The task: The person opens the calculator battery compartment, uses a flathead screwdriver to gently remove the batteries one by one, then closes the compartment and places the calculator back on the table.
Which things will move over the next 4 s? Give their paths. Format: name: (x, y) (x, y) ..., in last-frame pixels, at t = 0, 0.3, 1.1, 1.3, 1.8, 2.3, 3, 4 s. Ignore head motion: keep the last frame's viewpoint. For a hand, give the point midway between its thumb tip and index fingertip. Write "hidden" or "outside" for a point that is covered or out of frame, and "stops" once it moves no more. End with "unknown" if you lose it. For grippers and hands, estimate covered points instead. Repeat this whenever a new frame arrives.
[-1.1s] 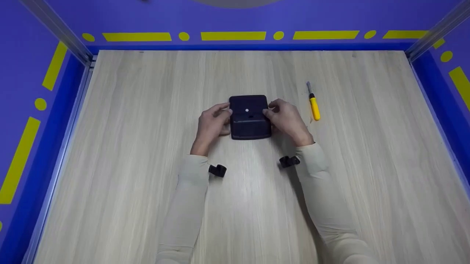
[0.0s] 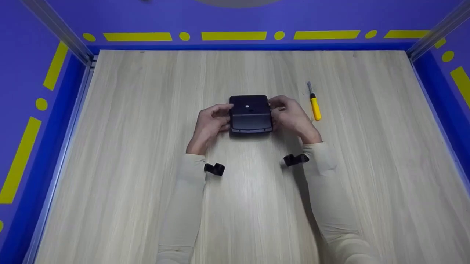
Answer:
black desktop calculator: (250, 114) (250, 114) (249, 112) (250, 110) (250, 102) (248, 104) (246, 105) (245, 108)
left hand: (234, 116) (235, 119) (234, 114) (234, 111) (234, 105) (231, 99) (227, 98) (227, 104)
right hand: (274, 111) (275, 114) (273, 113) (272, 110) (272, 103) (271, 100) (269, 96) (267, 101)

